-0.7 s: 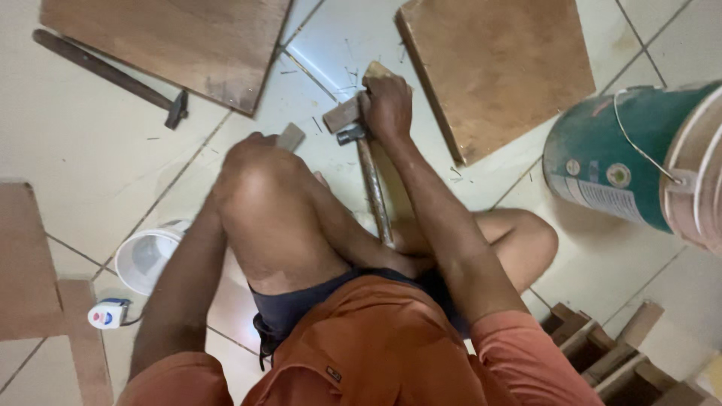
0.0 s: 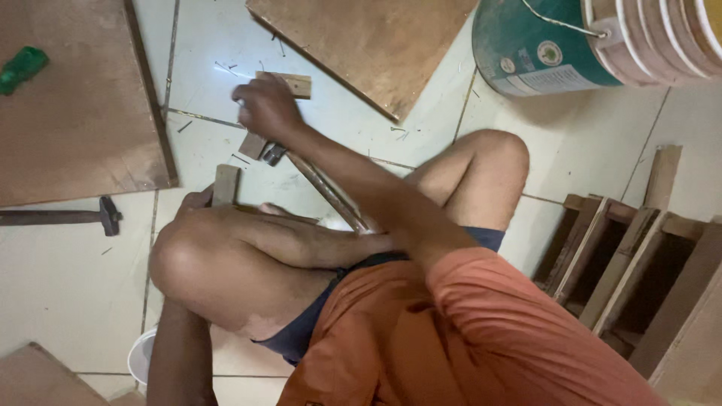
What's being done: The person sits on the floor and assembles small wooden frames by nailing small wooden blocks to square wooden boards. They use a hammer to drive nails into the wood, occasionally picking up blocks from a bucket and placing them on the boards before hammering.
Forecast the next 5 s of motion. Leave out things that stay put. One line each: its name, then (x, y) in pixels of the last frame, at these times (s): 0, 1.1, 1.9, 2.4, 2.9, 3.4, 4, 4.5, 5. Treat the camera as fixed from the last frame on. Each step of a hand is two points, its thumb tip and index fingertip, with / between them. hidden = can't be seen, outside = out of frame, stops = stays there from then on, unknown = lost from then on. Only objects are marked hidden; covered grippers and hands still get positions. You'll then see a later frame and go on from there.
large hammer with wooden handle: (315, 182) (317, 181) (370, 154) (393, 132) (387, 129) (369, 141) (344, 182) (350, 174) (357, 178)
light yellowish wooden block: (285, 85) (285, 85) (285, 85) (285, 85) (285, 85) (285, 85) (274, 82) (280, 73) (285, 66)
left hand: (228, 206)/(230, 192) (346, 197)/(310, 164) (373, 183)/(362, 169) (388, 175)/(377, 153) (385, 174)/(375, 151) (368, 182)/(361, 161) (357, 194)/(358, 195) (368, 187)/(369, 193) (373, 191)/(371, 189)
right hand: (247, 105)/(239, 99) (398, 99)/(398, 99) (394, 102)/(399, 87) (395, 103)/(399, 89) (394, 103)/(399, 90) (399, 104)/(406, 80) (280, 92)/(275, 86) (250, 66)/(255, 64) (253, 98)/(253, 101)

